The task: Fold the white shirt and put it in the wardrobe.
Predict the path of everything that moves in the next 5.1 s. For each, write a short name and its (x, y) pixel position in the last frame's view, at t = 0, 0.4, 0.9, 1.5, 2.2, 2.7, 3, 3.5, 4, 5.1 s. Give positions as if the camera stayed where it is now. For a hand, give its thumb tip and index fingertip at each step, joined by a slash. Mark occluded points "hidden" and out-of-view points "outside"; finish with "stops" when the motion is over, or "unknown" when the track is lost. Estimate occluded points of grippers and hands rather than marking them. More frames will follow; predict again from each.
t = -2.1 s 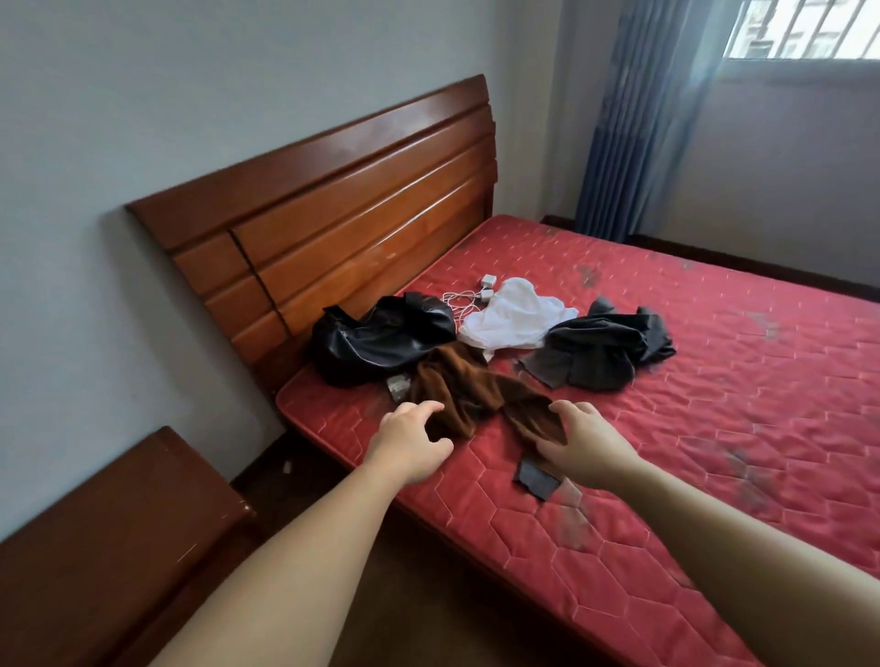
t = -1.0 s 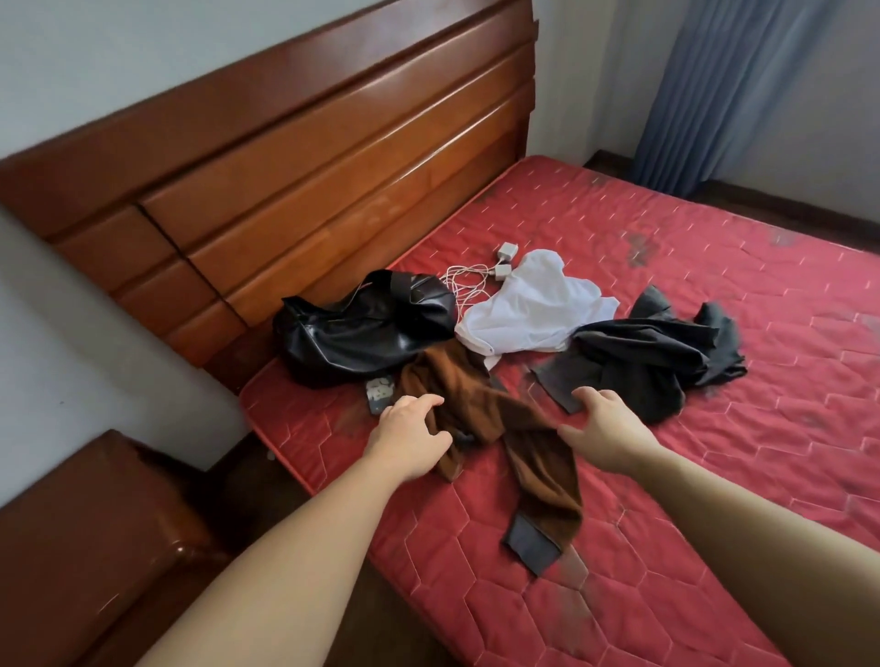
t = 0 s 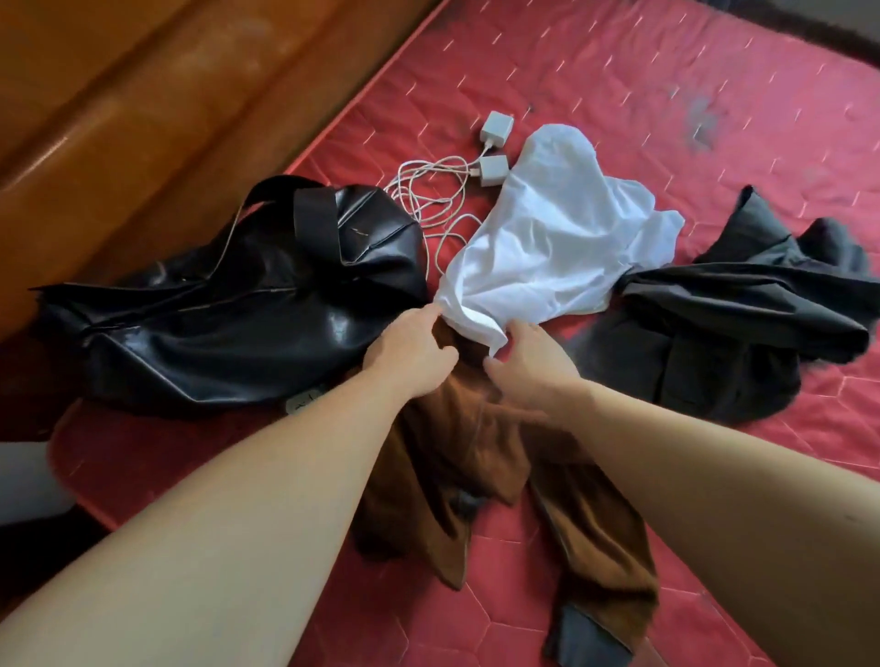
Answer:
white button-up shirt: (557, 237) (557, 232) (586, 229) (806, 609) outside outside hidden hidden outside hidden
left hand: (447, 349)/(442, 302) (440, 336)/(463, 292) (545, 343)/(553, 234) unknown
right hand: (491, 357)/(499, 331) (492, 338)/(480, 338) (603, 307)/(616, 321) unknown

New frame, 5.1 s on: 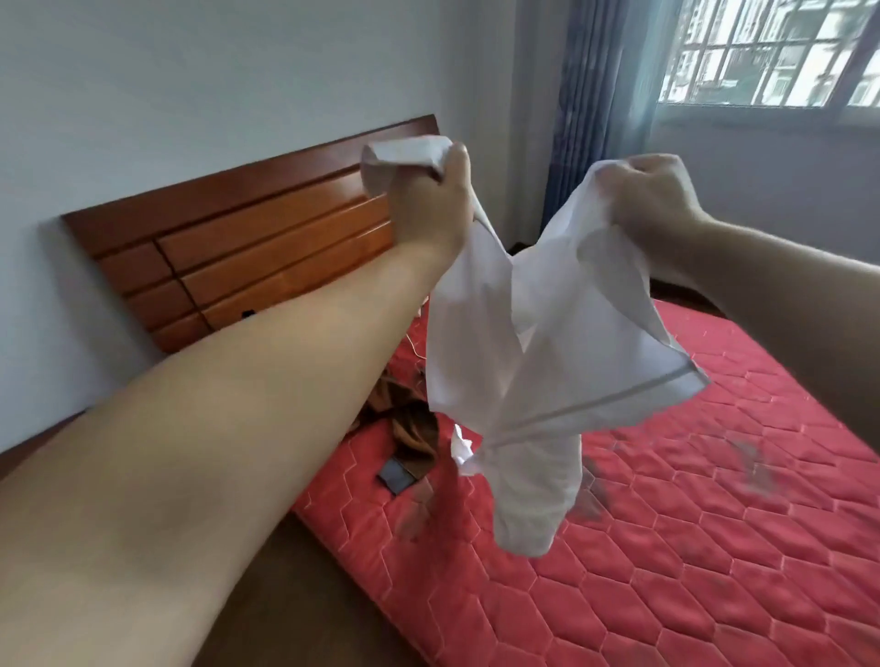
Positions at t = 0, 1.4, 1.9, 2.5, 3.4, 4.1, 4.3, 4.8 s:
white button-up shirt: (536, 344) (501, 315) (509, 376) (504, 369) (509, 372) (523, 394) (543, 410) (545, 455)
left hand: (456, 150)/(465, 174) (534, 347)/(521, 337) (499, 320)/(501, 331) (506, 308)/(512, 307) (491, 242)/(491, 254) (473, 307)/(457, 277) (454, 331)/(445, 316) (468, 360)/(467, 347)
right hand: (602, 187)/(616, 196) (556, 231)/(538, 233) (538, 372)/(544, 383) (501, 294)/(520, 311) (521, 271)/(533, 268) (615, 312)/(626, 292) (627, 305)/(658, 312) (606, 372)/(629, 373)

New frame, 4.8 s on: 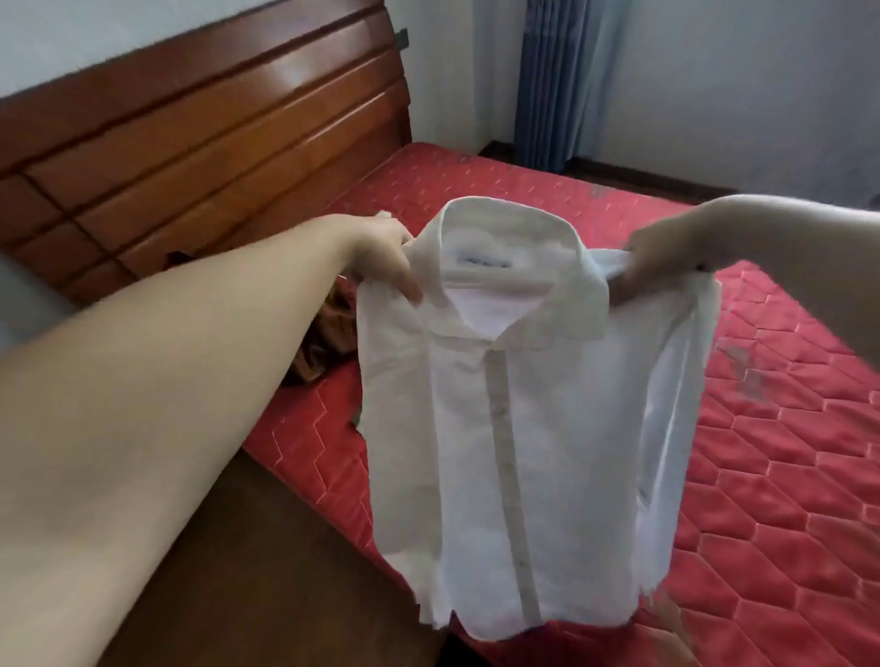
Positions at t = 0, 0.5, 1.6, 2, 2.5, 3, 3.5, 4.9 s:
white button-up shirt: (523, 426) (493, 398) (495, 447) (499, 455) (493, 455) (492, 460) (486, 446) (482, 443)
left hand: (418, 306)/(416, 289) (442, 301)/(445, 308) (523, 492)/(525, 464) (594, 547)/(591, 551) (559, 545)/(565, 547) (558, 590)/(560, 589) (533, 469)/(527, 476) (531, 444)/(524, 452)
right hand: (600, 306)/(630, 304) (562, 309)/(572, 320) (576, 488)/(604, 468) (620, 520)/(614, 518) (557, 484)/(567, 493) (564, 545)/(565, 553) (551, 389)/(559, 392) (518, 407)/(524, 387)

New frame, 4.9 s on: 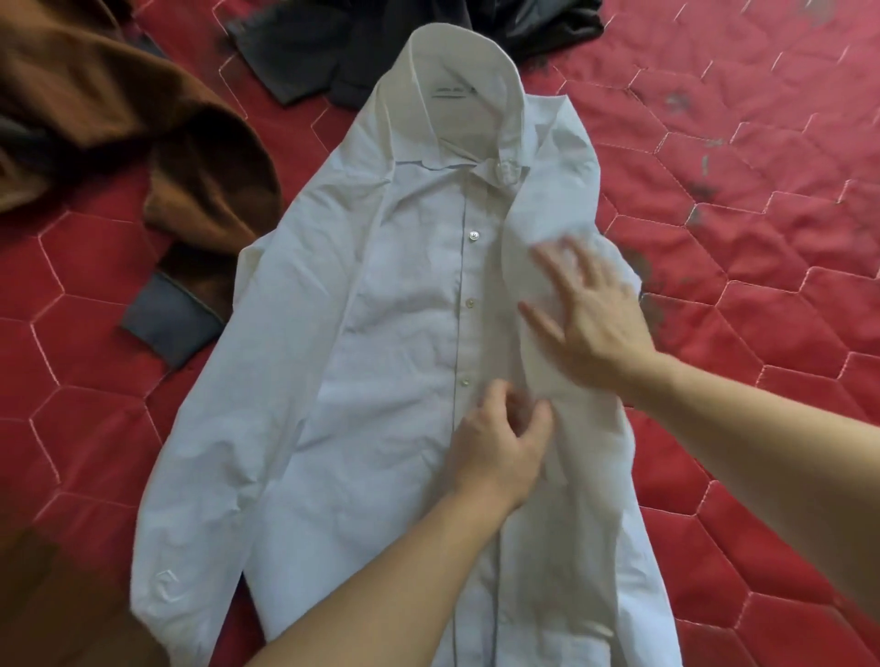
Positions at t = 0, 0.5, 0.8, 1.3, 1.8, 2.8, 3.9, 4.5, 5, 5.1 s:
white button-up shirt: (433, 378) (431, 392) (436, 405) (445, 401) (439, 439) (436, 469) (427, 528) (431, 513) (417, 644) outside
left hand: (547, 395)/(527, 411) (543, 464)/(520, 471) (505, 566)/(485, 579) (211, 565)/(213, 528) (236, 523)/(237, 519) outside outside outside outside outside
right hand: (522, 304)/(537, 257) (503, 378)/(504, 319) (477, 403)/(481, 338) (292, 558)/(301, 548) (271, 626)/(268, 626) outside/(593, 650) outside/(610, 607) outside outside outside

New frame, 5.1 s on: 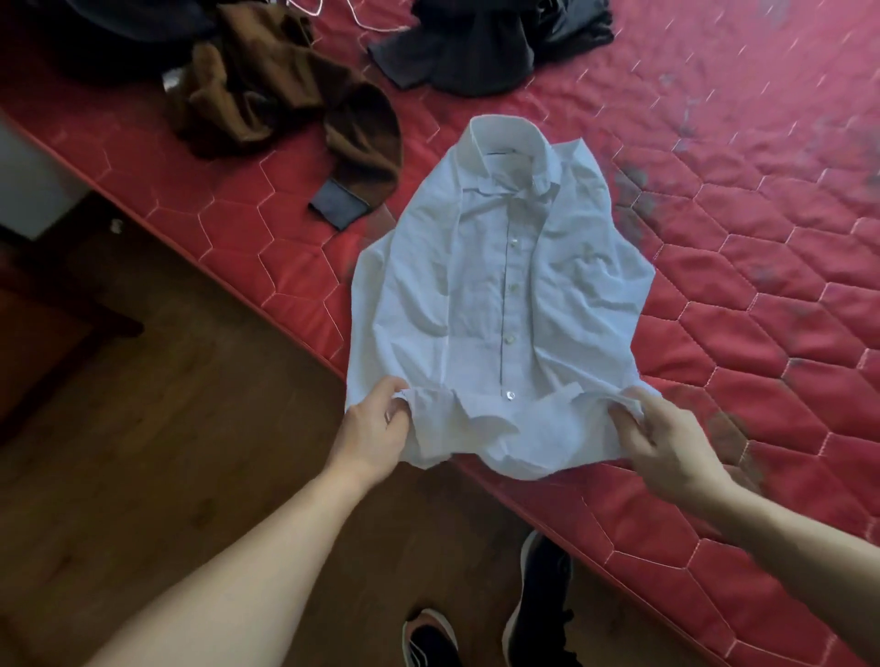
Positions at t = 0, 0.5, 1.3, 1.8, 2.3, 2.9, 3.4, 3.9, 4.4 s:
white button-up shirt: (502, 309) (509, 276) (506, 173) (500, 228) (500, 228) (500, 228) (500, 228) (500, 228) (482, 235)
left hand: (402, 397)/(411, 392) (398, 286)/(397, 299) (427, 95)/(443, 97) (459, 214)/(450, 186) (469, 232)/(486, 218) (435, 207)/(431, 179) (474, 252)/(475, 229) (553, 330)/(555, 290) (541, 292)/(549, 280)
right hand: (615, 401)/(622, 423) (639, 291)/(648, 316) (592, 117)/(590, 108) (524, 222)/(535, 201) (501, 225)/(506, 197) (452, 217)/(459, 191) (509, 254)/(517, 227) (597, 336)/(592, 297) (565, 286)/(567, 285)

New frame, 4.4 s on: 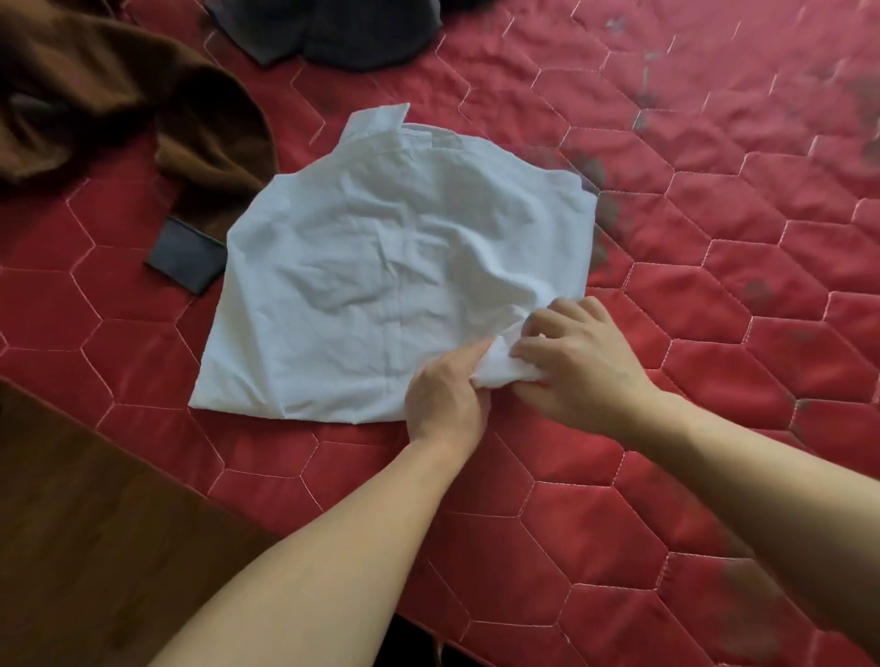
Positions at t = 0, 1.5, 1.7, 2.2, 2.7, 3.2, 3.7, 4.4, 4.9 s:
white button-up shirt: (399, 282) (306, 380) (310, 370) (300, 356) (300, 356) (300, 356) (300, 358) (331, 389) (321, 381)
left hand: (484, 368)/(494, 344) (197, 430)/(198, 438) (187, 397)/(193, 402) (251, 389)/(235, 352) (239, 385)/(192, 353) (379, 380)/(350, 339) (412, 377)/(343, 329) (338, 482)/(392, 439) (323, 386)/(348, 372)
right hand: (516, 369)/(519, 360) (350, 364)/(365, 323) (370, 318)/(387, 308) (289, 337)/(270, 294) (353, 327)/(348, 280) (437, 342)/(454, 382) (400, 327)/(402, 327) (336, 479)/(295, 422) (372, 408)/(324, 378)

